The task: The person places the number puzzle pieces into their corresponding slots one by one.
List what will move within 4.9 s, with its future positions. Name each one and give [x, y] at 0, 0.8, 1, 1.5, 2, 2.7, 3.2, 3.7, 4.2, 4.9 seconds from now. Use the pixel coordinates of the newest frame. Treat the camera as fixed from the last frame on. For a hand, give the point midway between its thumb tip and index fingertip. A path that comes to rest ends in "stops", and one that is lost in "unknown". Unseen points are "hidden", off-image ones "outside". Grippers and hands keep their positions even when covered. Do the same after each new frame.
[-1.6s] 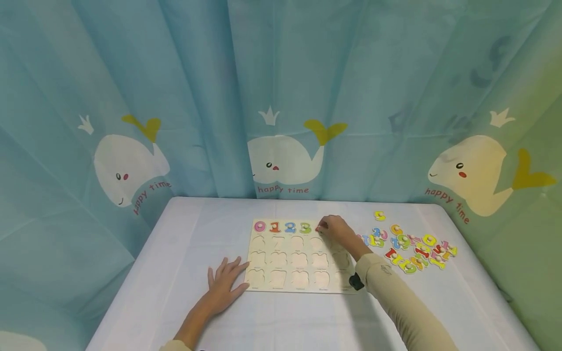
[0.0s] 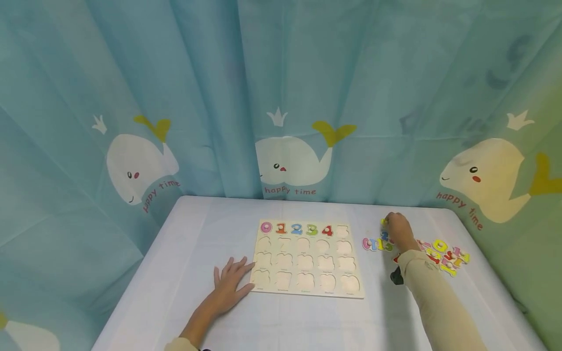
yellow number 5 puzzle piece: [385, 222] [371, 217] [365, 217] [348, 229] [342, 231] stops
orange number 6 puzzle piece: [406, 234] [406, 234] [406, 234] [406, 234] [406, 234] [406, 234] [406, 234] [400, 233] [395, 232] [365, 226]
right hand: [388, 224] [375, 217] [369, 219] [350, 230] [344, 231] [343, 231] [371, 228] [402, 234] [399, 231] [367, 227]

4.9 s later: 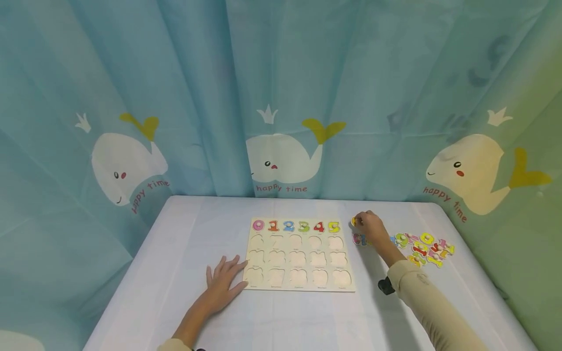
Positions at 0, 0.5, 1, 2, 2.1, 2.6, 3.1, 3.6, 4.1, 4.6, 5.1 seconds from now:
orange number 6 puzzle piece: [356, 221] [329, 227] [302, 236] [263, 240] [260, 240] stops
right hand: [358, 223] [331, 228] [303, 235] [262, 241] [260, 240] [255, 241] [255, 240] [271, 232] [304, 226] [335, 227] [375, 227]

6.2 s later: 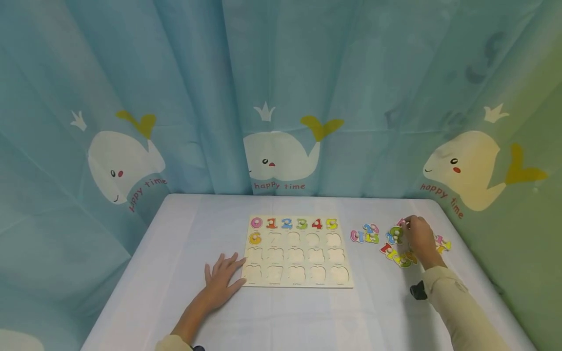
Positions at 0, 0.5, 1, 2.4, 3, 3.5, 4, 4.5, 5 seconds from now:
pink number 7 puzzle piece: [403, 224] [367, 218] [339, 229] [280, 236] [275, 237] stops
right hand: [405, 224] [370, 220] [342, 233] [283, 241] [275, 238] [276, 238] [300, 229] [349, 220] [389, 230]

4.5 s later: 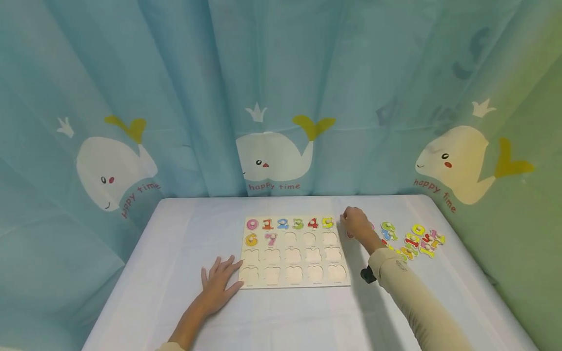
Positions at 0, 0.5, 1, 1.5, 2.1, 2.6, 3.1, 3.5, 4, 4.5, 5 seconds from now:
yellow number 8 puzzle piece: [418, 229] [418, 229] hidden hidden [414, 227] [391, 218] [375, 216] [343, 221] [316, 234] [296, 239] [289, 238]
right hand: [344, 219] [384, 226] [400, 229] [419, 235] [418, 231] [393, 220] [374, 218] [345, 222] [316, 233] [296, 240] [287, 238]

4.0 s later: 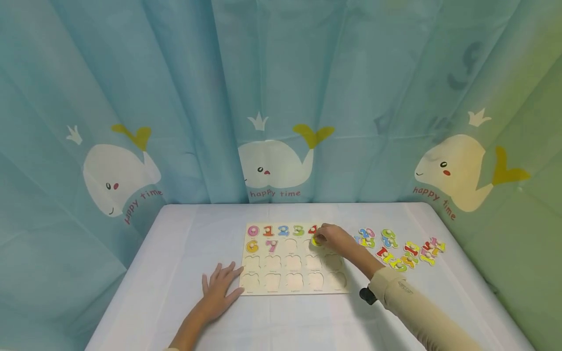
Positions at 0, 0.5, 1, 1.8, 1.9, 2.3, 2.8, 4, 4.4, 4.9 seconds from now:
yellow number 8 puzzle piece: [316, 241] [296, 246] [290, 245] stops
green number 9 puzzle piece: [387, 234] [387, 234] [387, 234] [387, 234] [387, 234] [387, 234] [386, 234] [328, 243] [315, 244] [310, 245]
right hand: [317, 240] [297, 247] [288, 244] [310, 234] [322, 230] [376, 226] [391, 240] [331, 244] [318, 247] [312, 246]

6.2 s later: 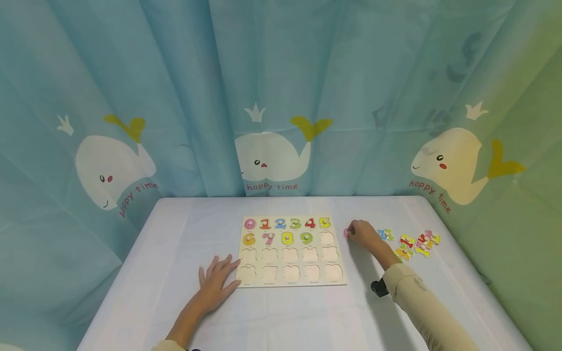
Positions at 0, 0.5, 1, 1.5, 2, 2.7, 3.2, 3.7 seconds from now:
blue and pink number 10 puzzle piece: [349, 233] [348, 231] [354, 231] [332, 238] [325, 237] stops
right hand: [350, 235] [350, 232] [355, 234] [338, 238] [329, 238] [329, 240] [336, 239] unknown

